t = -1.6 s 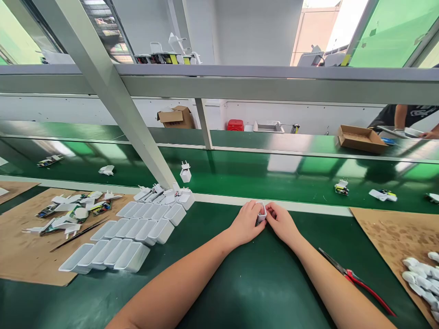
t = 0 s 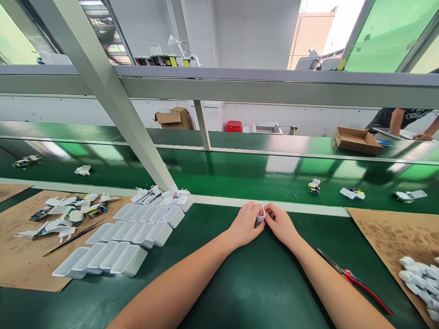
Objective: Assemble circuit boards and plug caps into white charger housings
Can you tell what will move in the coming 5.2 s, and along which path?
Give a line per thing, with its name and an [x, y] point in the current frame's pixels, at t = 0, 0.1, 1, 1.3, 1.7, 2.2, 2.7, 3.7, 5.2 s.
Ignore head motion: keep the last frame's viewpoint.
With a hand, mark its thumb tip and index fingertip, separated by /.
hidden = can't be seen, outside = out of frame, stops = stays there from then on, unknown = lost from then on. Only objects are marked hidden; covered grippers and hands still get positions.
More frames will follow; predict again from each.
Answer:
white charger housing: [260, 215] [260, 215] [261, 214] [261, 215] [261, 214] [255, 209] [254, 208] [265, 222] [271, 239]
circuit board with wired plug cap: [314, 186] [314, 186] [314, 186] [314, 186] [314, 186] [314, 186] [314, 186] [271, 191] [278, 233]
left hand: [262, 223]/[262, 218] [262, 223]/[262, 218] [262, 223]/[262, 218] [263, 223]/[262, 218] [262, 223]/[262, 218] [262, 215]/[257, 211] [261, 213]/[254, 205] [273, 240]/[268, 215] [273, 248]/[277, 235]
right hand: [265, 215]/[263, 216] [265, 215]/[263, 216] [265, 215]/[263, 216] [265, 215]/[263, 216] [265, 215]/[263, 216] [265, 212]/[264, 217] [269, 204]/[269, 211] [282, 191]/[276, 194] [281, 252]/[280, 232]

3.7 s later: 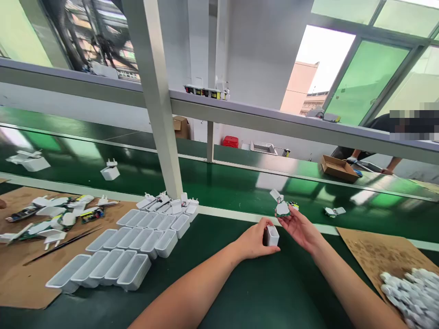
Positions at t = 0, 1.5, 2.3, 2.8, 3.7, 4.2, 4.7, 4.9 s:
white charger housing: [271, 236] [277, 252] stops
circuit board with wired plug cap: [281, 206] [286, 233] [283, 233] [284, 233] [284, 230] stops
left hand: [279, 253]/[273, 228] [279, 260]/[282, 248] [277, 259]/[281, 246] [277, 259]/[283, 245] [276, 259]/[283, 245] [278, 262]/[282, 248] [281, 266]/[281, 249] [281, 266]/[281, 249]
right hand: [287, 206]/[280, 210] [287, 265]/[286, 244] [289, 264]/[287, 242] [289, 265]/[288, 241] [287, 261]/[286, 239] stops

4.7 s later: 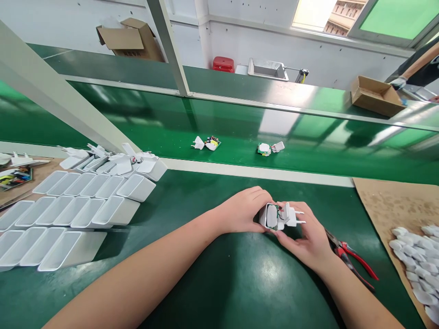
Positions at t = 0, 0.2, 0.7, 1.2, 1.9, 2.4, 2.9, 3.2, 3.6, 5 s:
left hand: [270, 232]/[273, 212] [270, 232]/[274, 212] [272, 234]/[273, 213] [270, 232]/[275, 213] [271, 233]/[274, 214] [271, 231]/[273, 212] [272, 231]/[274, 210] [270, 227]/[271, 210] [268, 226]/[271, 211] [269, 221]/[273, 211]

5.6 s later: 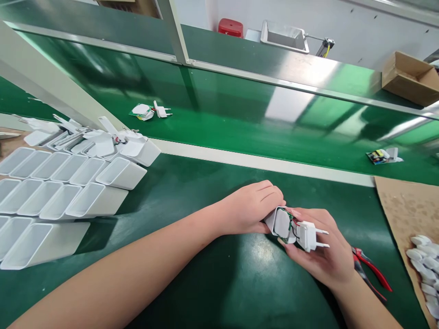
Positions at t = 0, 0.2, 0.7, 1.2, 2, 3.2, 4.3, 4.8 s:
white charger housing: [274, 221] [273, 221] [275, 221] [275, 221] [276, 221] [273, 214] [325, 258] [287, 268]
circuit board with wired plug cap: [292, 228] [292, 229] [295, 230] [294, 228] [293, 222] [285, 208] [323, 230] [304, 260]
left hand: [277, 222]/[282, 212] [278, 221]/[283, 212] [276, 224]/[287, 213] [277, 225]/[286, 214] [280, 234]/[285, 215] [277, 222]/[269, 203] [285, 216]/[300, 195] [257, 172]/[263, 159]
right hand: [288, 239]/[296, 214] [287, 238]/[294, 213] [288, 239]/[294, 215] [288, 238]/[295, 215] [279, 240]/[287, 211] [281, 227]/[277, 215] [307, 197]/[297, 190] [285, 214]/[277, 204]

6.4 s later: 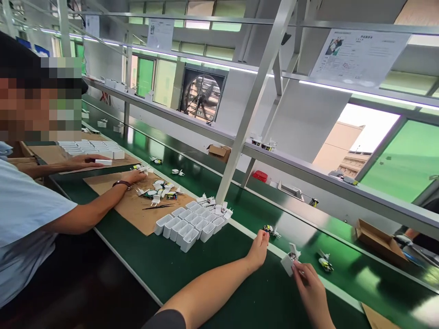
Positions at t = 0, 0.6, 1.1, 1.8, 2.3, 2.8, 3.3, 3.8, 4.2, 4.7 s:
white charger housing: [289, 265] [292, 265] [291, 238] [249, 210] stops
circuit board with wired plug cap: [294, 254] [294, 255] [292, 232] [249, 206] stops
white charger housing: [208, 232] [208, 232] [208, 232] [234, 244] [256, 254] [281, 278] [282, 293] [281, 294] stops
circuit board with wired plug cap: [325, 262] [325, 262] [325, 262] [305, 245] [309, 243] [309, 255] [304, 282] [302, 313] [299, 318] [299, 319]
right hand: [295, 271]/[293, 267] [292, 268]/[287, 262] [284, 236]/[287, 233] [295, 244]/[299, 243] [299, 246]/[294, 247] [309, 278]/[303, 266] [300, 290]/[303, 275] [290, 303]/[294, 275] [287, 305]/[291, 278] [289, 306]/[290, 276]

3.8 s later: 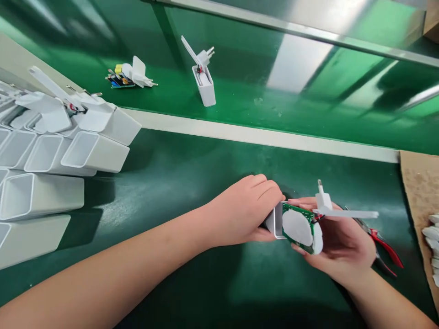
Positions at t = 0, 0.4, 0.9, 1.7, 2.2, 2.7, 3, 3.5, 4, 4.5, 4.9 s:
white charger housing: [276, 220] [273, 224] [274, 225] [275, 225] [278, 227] [278, 225] [276, 227] [273, 227] [275, 222] [278, 221] [293, 209]
circuit board with wired plug cap: [307, 222] [301, 222] [302, 223] [303, 222] [296, 214] [294, 218] [291, 219] [284, 225] [287, 219] [293, 214] [307, 183]
left hand: [284, 233]/[280, 209] [282, 228]/[280, 209] [279, 226]/[276, 210] [278, 224]/[275, 210] [282, 231]/[277, 210] [280, 230]/[277, 210] [284, 233]/[279, 210] [281, 230]/[278, 213] [285, 244]/[272, 212] [281, 234]/[273, 211] [292, 244]/[287, 192]
right hand: [293, 247]/[308, 214] [286, 243]/[298, 212] [289, 237]/[298, 212] [291, 237]/[298, 210] [283, 239]/[293, 204] [290, 242]/[300, 241] [295, 240]/[290, 239] [293, 241]/[286, 243] [290, 238]/[288, 242] [292, 237]/[282, 237] [307, 211]/[304, 205]

